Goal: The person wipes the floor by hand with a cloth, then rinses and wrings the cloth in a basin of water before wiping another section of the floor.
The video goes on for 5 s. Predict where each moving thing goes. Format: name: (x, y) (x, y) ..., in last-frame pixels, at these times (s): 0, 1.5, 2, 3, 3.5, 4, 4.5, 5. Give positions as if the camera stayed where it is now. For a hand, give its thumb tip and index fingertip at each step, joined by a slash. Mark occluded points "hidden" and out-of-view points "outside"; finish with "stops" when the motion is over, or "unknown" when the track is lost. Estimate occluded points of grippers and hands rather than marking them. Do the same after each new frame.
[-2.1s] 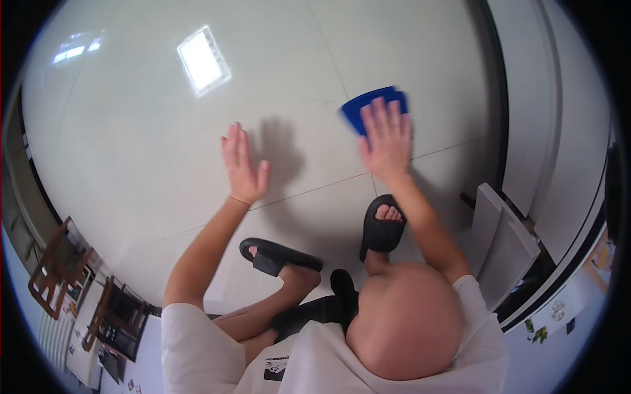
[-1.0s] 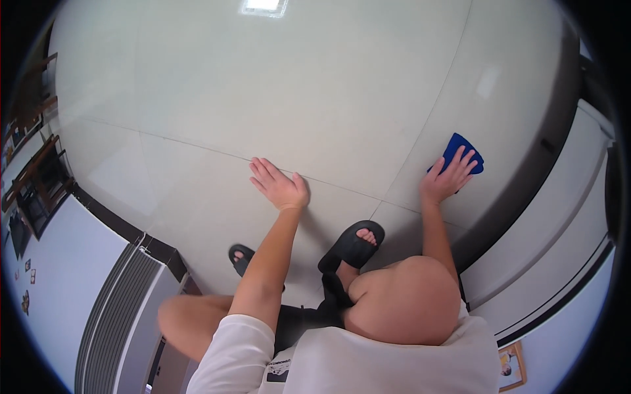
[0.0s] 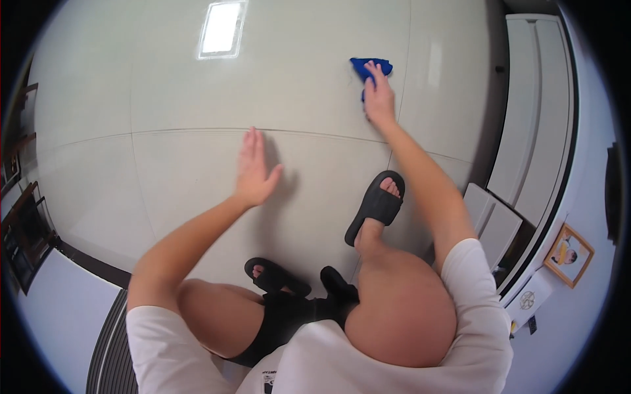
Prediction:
blue cloth: (371, 76) (396, 122) (399, 116) (422, 142) (334, 75) (321, 93) (298, 96) (330, 106)
left hand: (273, 165)/(249, 134) (208, 185)/(201, 159) (206, 186)/(200, 160) stops
right hand: (363, 79)/(363, 62) (409, 119)/(410, 107) (391, 111)/(409, 96) (412, 136)/(430, 131) (326, 81)/(339, 60) (323, 100)/(329, 80) (300, 108)/(306, 87) (326, 117)/(332, 97)

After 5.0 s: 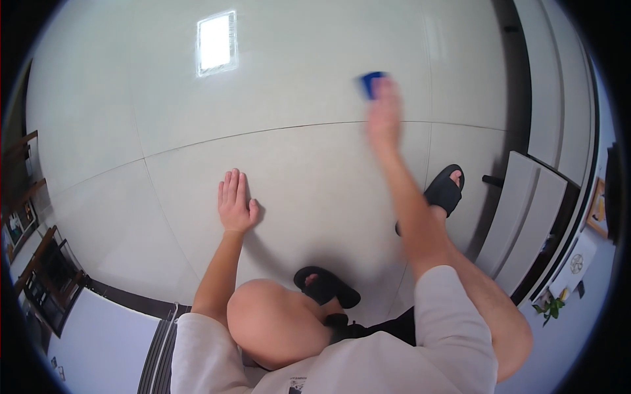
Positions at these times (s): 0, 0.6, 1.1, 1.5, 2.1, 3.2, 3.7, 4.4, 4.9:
blue cloth: (377, 94) (303, 75) (413, 49) (223, 90) (435, 50) (408, 82) (311, 93) (239, 95) (185, 175)
left hand: (249, 199)/(240, 174) (254, 198)/(244, 172) (257, 196)/(249, 171) (256, 196)/(248, 172) (257, 195)/(249, 170) (238, 196)/(221, 178) (179, 253)/(166, 260) (182, 250)/(168, 254) (183, 249)/(169, 253)
right hand: (375, 106)/(378, 84) (308, 89)/(304, 64) (398, 45)/(408, 30) (232, 97)/(218, 80) (432, 38)/(446, 32) (406, 76)/(417, 59) (304, 99)/(309, 75) (237, 98)/(228, 78) (197, 169)/(175, 170)

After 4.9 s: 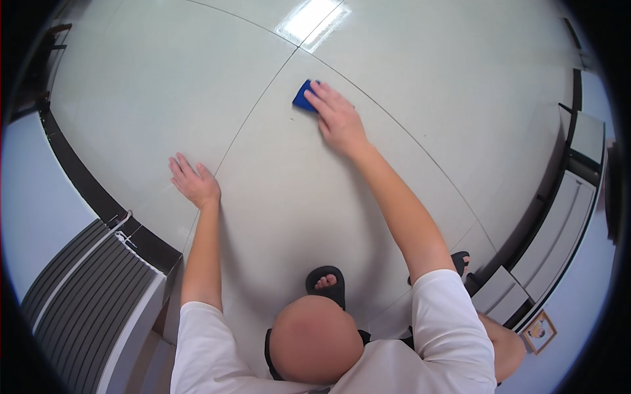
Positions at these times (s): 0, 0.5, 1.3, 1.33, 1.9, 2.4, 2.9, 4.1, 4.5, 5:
blue cloth: (314, 101) (420, 87) (448, 122) (455, 128) (312, 167) (444, 180) (418, 177) (430, 165) (457, 219) (457, 216)
right hand: (330, 109)/(315, 89) (411, 86)/(422, 68) (450, 121)/(455, 102) (457, 126)/(463, 108) (327, 176)/(315, 159) (440, 188)/(450, 174) (411, 186)/(426, 175) (430, 176)/(438, 160) (457, 219)/(471, 214) (453, 216)/(469, 212)

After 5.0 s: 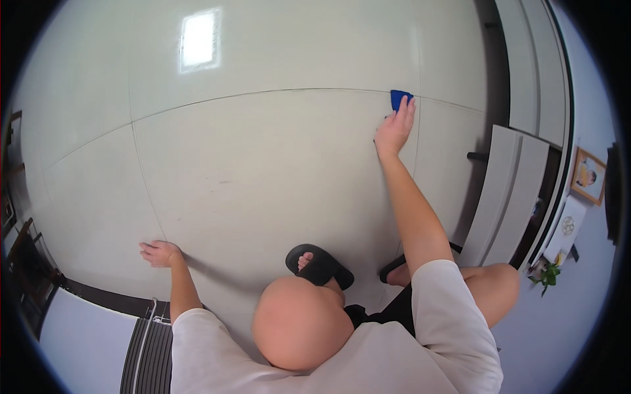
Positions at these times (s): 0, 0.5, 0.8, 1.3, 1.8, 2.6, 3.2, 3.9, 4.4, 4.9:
blue cloth: (397, 110) (284, 131) (317, 134) (445, 138) (439, 126) (424, 108) (357, 50) (449, 138) (388, 164) (457, 185)
left hand: (150, 240)/(139, 243) (198, 220)/(176, 217) (295, 189)/(277, 168) (297, 181)/(281, 159) (294, 181)/(280, 158) (294, 183)/(279, 160) (305, 180)/(291, 157) unknown
right hand: (393, 113)/(406, 96) (292, 141)/(282, 121) (324, 145)/(320, 125) (440, 140)/(449, 128) (438, 133)/(444, 120) (419, 117)/(424, 103) (361, 58)/(357, 40) (445, 140)/(458, 132) (387, 175)/(388, 161) (453, 187)/(464, 182)

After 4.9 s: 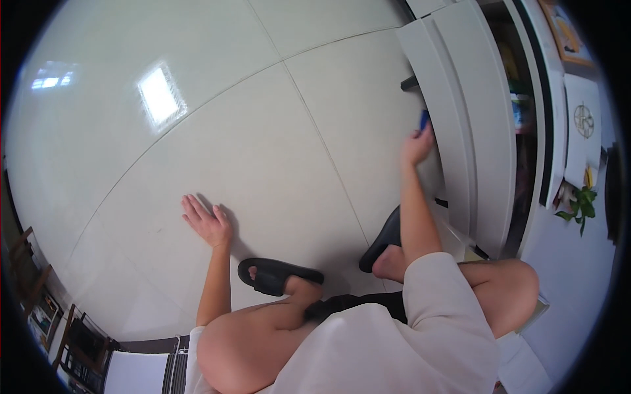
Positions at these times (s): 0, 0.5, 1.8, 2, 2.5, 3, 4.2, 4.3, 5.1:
blue cloth: (423, 126) (205, 180) (179, 296) (173, 242) (186, 312) (164, 211) (172, 294) (178, 304) (212, 313)
left hand: (215, 205)/(190, 195) (219, 208)/(190, 196) (179, 294)/(180, 300) (180, 242)/(169, 246) (183, 313)/(186, 319) (172, 216)/(156, 212) (169, 296)/(167, 298) (171, 306)/(172, 308) (212, 314)/(208, 320)
right hand: (419, 131)/(430, 119) (219, 192)/(197, 180) (288, 121)/(278, 103) (287, 122)/(277, 103) (293, 119)/(283, 97) (290, 122)/(281, 100) (287, 126)/(278, 103) stops

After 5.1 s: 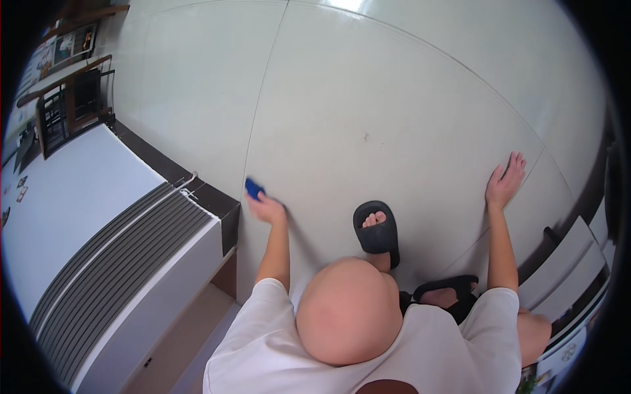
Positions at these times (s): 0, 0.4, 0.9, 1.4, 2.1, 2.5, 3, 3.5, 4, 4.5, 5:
blue cloth: (258, 192) (268, 212) (366, 124) (370, 83) (451, 126) (439, 145) (437, 144) (386, 94) (320, 129) (454, 130) (444, 191)
left hand: (259, 192)/(245, 193) (274, 214)/(263, 216) (379, 139)/(351, 124) (366, 94)/(352, 73) (432, 121)/(453, 120) (408, 157)/(449, 135) (415, 154)/(447, 148) (394, 103)/(382, 83) (329, 134)/(316, 120) (447, 142)/(459, 126) (434, 191)/(450, 191)

